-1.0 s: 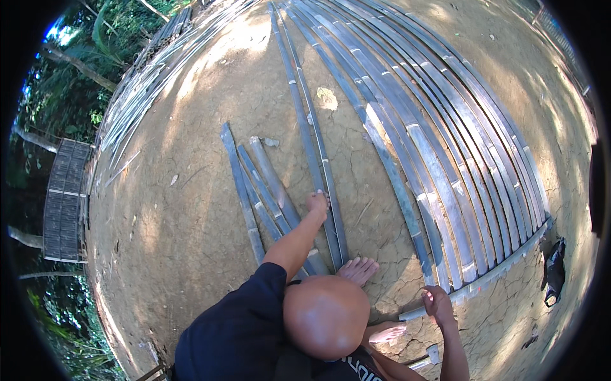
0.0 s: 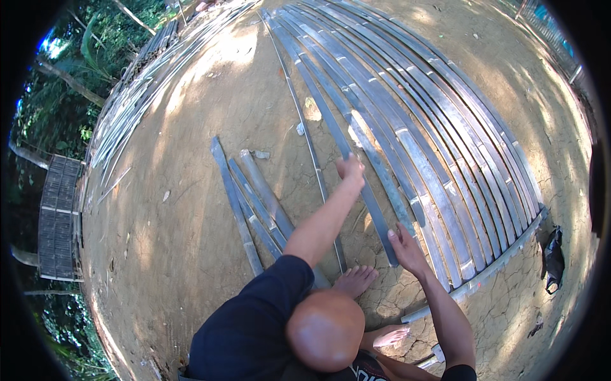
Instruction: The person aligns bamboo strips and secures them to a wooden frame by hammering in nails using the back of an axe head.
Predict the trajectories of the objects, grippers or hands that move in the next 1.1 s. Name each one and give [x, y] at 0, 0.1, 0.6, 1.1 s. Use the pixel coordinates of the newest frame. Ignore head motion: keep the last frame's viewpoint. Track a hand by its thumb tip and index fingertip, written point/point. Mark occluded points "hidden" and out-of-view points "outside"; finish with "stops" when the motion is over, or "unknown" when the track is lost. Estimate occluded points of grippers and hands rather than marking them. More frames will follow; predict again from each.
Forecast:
long gray bamboo strip: [334, 129] [330, 137] [341, 147] [322, 145]
long narrow gray bamboo strip: [308, 139] [308, 139] [289, 144] [290, 141]
left hand: [351, 152]/[351, 156] [345, 166]/[348, 168] [318, 232]/[317, 220] [316, 223]/[307, 218]
right hand: [393, 232]/[397, 223] [381, 236]/[381, 241] [395, 261]/[399, 271] [377, 276]/[379, 279]

